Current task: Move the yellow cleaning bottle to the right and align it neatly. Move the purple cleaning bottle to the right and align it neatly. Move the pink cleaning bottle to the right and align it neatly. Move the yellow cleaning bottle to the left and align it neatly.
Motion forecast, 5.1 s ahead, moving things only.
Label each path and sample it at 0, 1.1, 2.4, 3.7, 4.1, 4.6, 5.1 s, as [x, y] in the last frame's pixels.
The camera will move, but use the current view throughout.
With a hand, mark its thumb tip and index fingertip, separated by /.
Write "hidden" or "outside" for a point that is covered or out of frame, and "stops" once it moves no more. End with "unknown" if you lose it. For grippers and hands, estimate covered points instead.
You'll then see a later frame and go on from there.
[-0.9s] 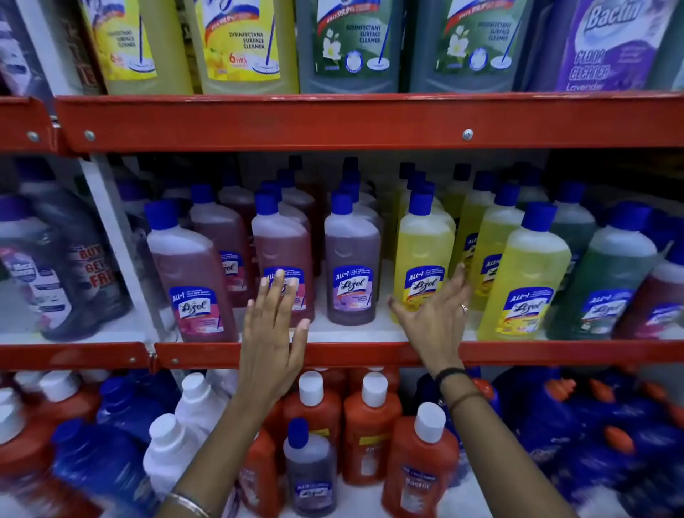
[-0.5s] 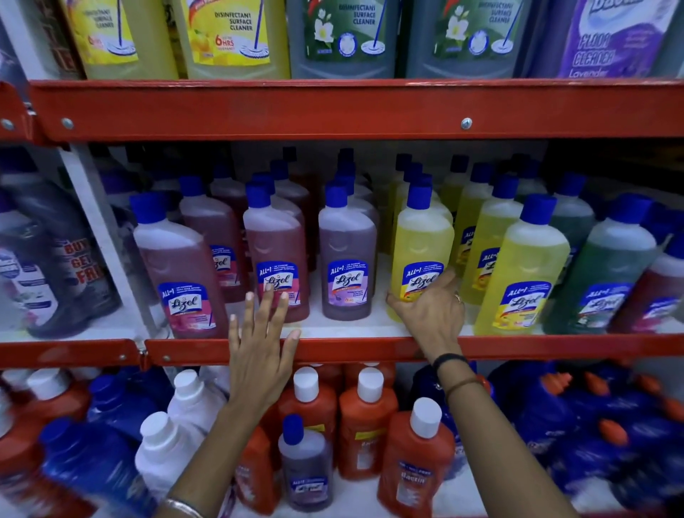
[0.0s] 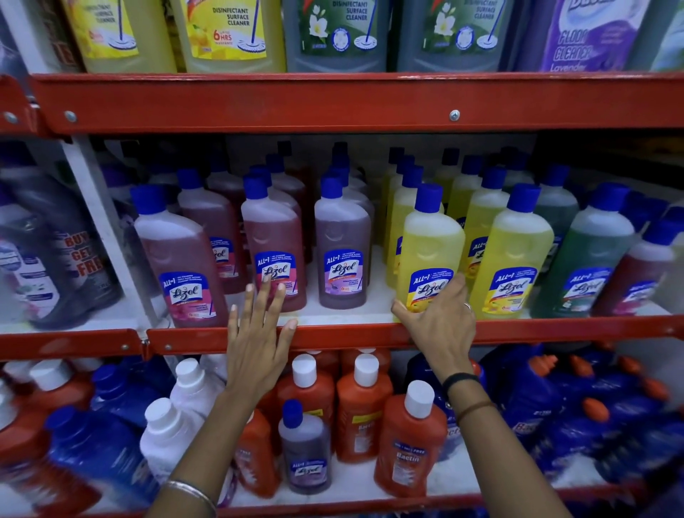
purple Lizol bottle with blue cap: [342, 247] [347, 246] [350, 259] stops
pink Lizol bottle with blue cap: [274, 248] [274, 248] [276, 247] [262, 261] stops
left hand: [292, 320]/[280, 285] [272, 343]/[265, 306] [234, 366]/[225, 324] [260, 333]/[241, 294] [336, 332]/[315, 285] [342, 320]/[320, 281] [431, 322]/[400, 269]
right hand: [395, 301]/[454, 277] [318, 288]/[376, 261] [246, 288]/[307, 262] [304, 298]/[296, 287] [376, 298]/[378, 276] [396, 296]/[376, 283] [478, 291]/[453, 271]

